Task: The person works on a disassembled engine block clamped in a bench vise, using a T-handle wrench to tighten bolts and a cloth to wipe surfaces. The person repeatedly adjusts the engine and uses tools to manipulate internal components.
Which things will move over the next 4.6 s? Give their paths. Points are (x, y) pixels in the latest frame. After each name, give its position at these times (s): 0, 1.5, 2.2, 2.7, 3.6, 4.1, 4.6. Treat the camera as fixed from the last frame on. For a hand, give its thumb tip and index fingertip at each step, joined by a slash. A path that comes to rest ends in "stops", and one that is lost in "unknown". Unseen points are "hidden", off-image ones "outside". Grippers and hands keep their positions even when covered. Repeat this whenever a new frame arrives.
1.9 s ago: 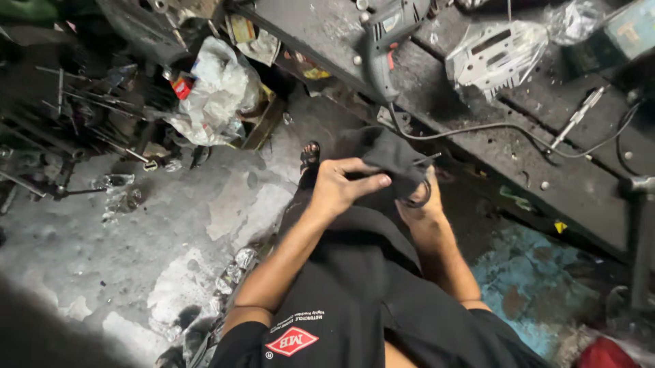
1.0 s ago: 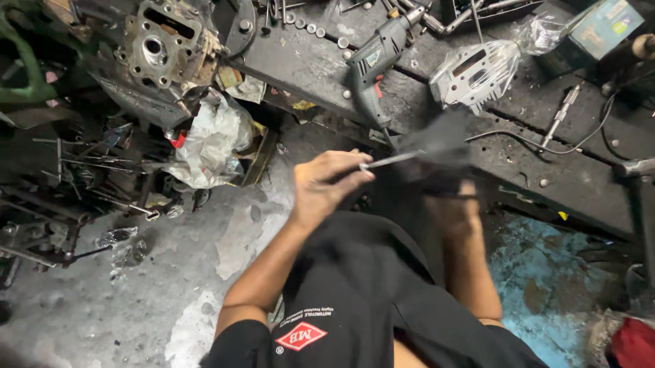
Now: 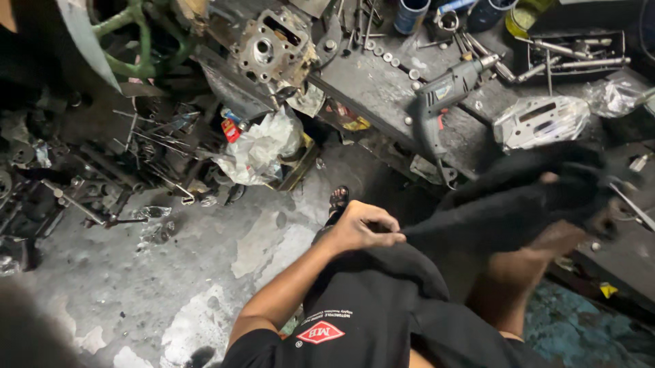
black cloth rag: (522, 199) (431, 184) (414, 172) (413, 162) (466, 245) (461, 250) (455, 241)
steel engine valve: (394, 230) (424, 210) (415, 194) (412, 175) (332, 17) outside outside
left hand: (401, 238)/(398, 229) (423, 236)/(426, 227) (412, 218)/(408, 218) (410, 209)/(416, 206) unknown
right hand: (568, 210)/(581, 188) (426, 211)/(450, 188) (423, 212)/(421, 197) (422, 191)/(424, 176) (482, 228)/(467, 216) (484, 240)/(461, 229) (484, 236)/(454, 230)

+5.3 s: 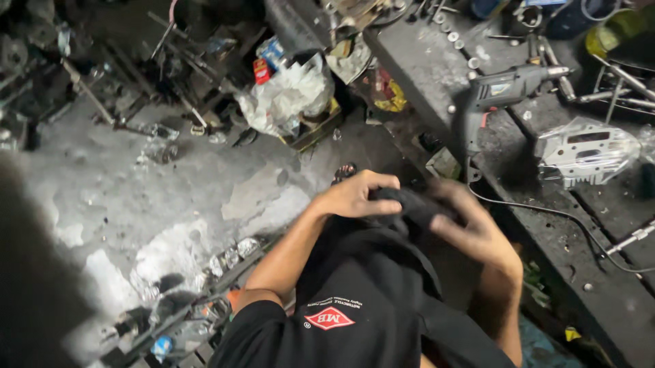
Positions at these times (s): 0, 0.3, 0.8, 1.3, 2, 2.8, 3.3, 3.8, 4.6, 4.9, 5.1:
black cloth rag: (409, 208) (394, 249) (352, 189) outside outside outside outside outside outside outside outside
left hand: (397, 211)/(398, 203) (387, 254)/(391, 244) (316, 191)/(325, 178) outside outside outside outside outside outside outside outside
right hand: (438, 227)/(440, 193) (404, 245)/(403, 199) (391, 195)/(394, 185) outside outside outside outside outside outside outside outside

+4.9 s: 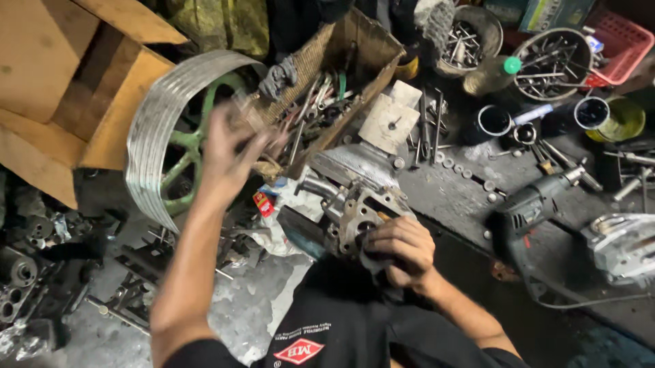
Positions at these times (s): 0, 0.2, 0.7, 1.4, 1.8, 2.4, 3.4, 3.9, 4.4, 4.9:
black cloth rag: (377, 264) (406, 285) (469, 298) (489, 287) (378, 299) (403, 275) (393, 288) (365, 263) (342, 353) outside
steel engine valve: (305, 149) (359, 107) (389, 110) (377, 122) (377, 122) (377, 122) hidden hidden hidden hidden
left hand: (268, 141)/(245, 108) (350, 110)/(349, 63) (387, 119)/(393, 108) (320, 270)/(332, 263) (276, 287)/(257, 276) (260, 289)/(243, 274) (279, 297)/(270, 285) (274, 303)/(267, 294) outside/(319, 351) outside/(374, 344)
right hand: (378, 257)/(373, 243) (414, 277)/(405, 257) (504, 303)/(522, 297) (568, 318)/(533, 281) (388, 294)/(370, 272) (411, 264)/(389, 258) (411, 298)/(412, 282) (380, 277)/(381, 274) outside/(356, 357) outside/(433, 362)

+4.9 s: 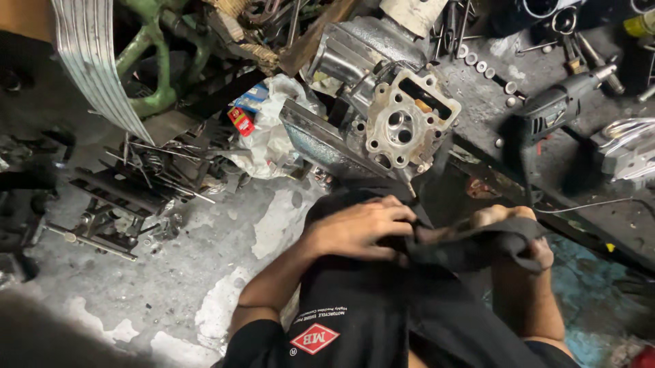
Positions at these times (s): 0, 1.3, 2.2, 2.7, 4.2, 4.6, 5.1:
black cloth rag: (476, 245) (445, 216) (445, 135) (449, 117) (446, 200) (434, 256) (459, 274)
left hand: (399, 258)/(410, 229) (411, 244)/(417, 211) (265, 141)/(266, 137) (252, 75)/(267, 76) (398, 217)/(403, 187) (406, 276)/(421, 263) (410, 294)/(437, 263)
right hand: (530, 241)/(501, 232) (461, 157)/(451, 138) (433, 140)/(441, 106) (442, 121)/(439, 94) (488, 239)/(467, 216) (471, 290)/(450, 256) (468, 262)/(476, 241)

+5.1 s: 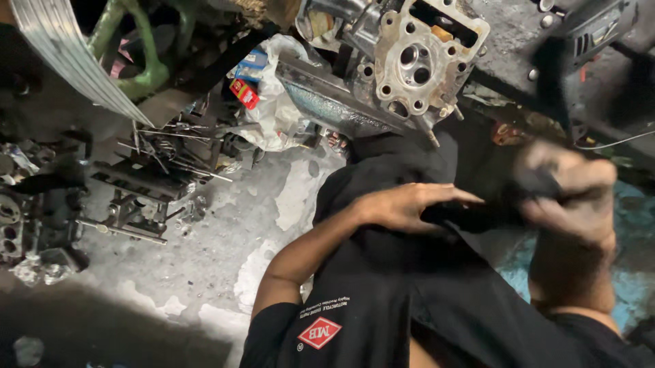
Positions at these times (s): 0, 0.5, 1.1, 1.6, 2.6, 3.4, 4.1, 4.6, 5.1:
black cloth rag: (501, 202) (462, 158) (480, 144) (481, 161) (453, 159) (486, 102) outside stops
left hand: (445, 232)/(474, 195) (441, 187)/(445, 159) (441, 171)/(443, 149) (429, 176)/(435, 155) (431, 179)/(425, 156) (572, 121)/(548, 107) (549, 102)/(553, 91) (459, 95)/(471, 70) (425, 86)/(426, 62)
right hand: (513, 186)/(524, 159) (447, 112)/(420, 90) (497, 85)/(443, 75) (480, 123)/(480, 88) (457, 121)/(446, 85) (581, 104)/(564, 79) outside outside outside

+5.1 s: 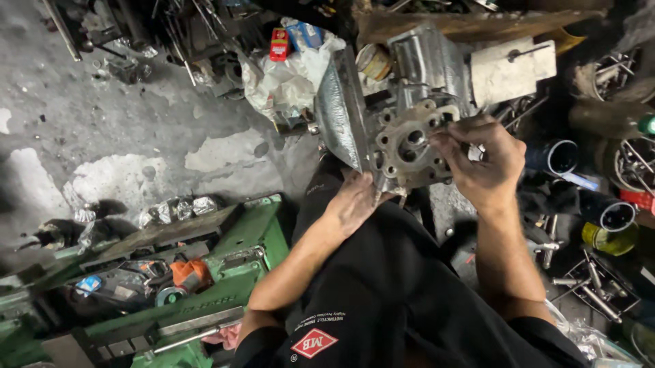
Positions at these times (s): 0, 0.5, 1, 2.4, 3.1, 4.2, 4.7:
steel engine valve: (434, 135) (407, 147) (406, 149) (408, 153) (405, 148) hidden hidden
right hand: (442, 136)/(461, 134) (414, 153)/(421, 146) (417, 168)/(404, 143) (417, 179)/(405, 152) (415, 181)/(404, 152) (401, 177)/(402, 159) (391, 167)/(385, 138)

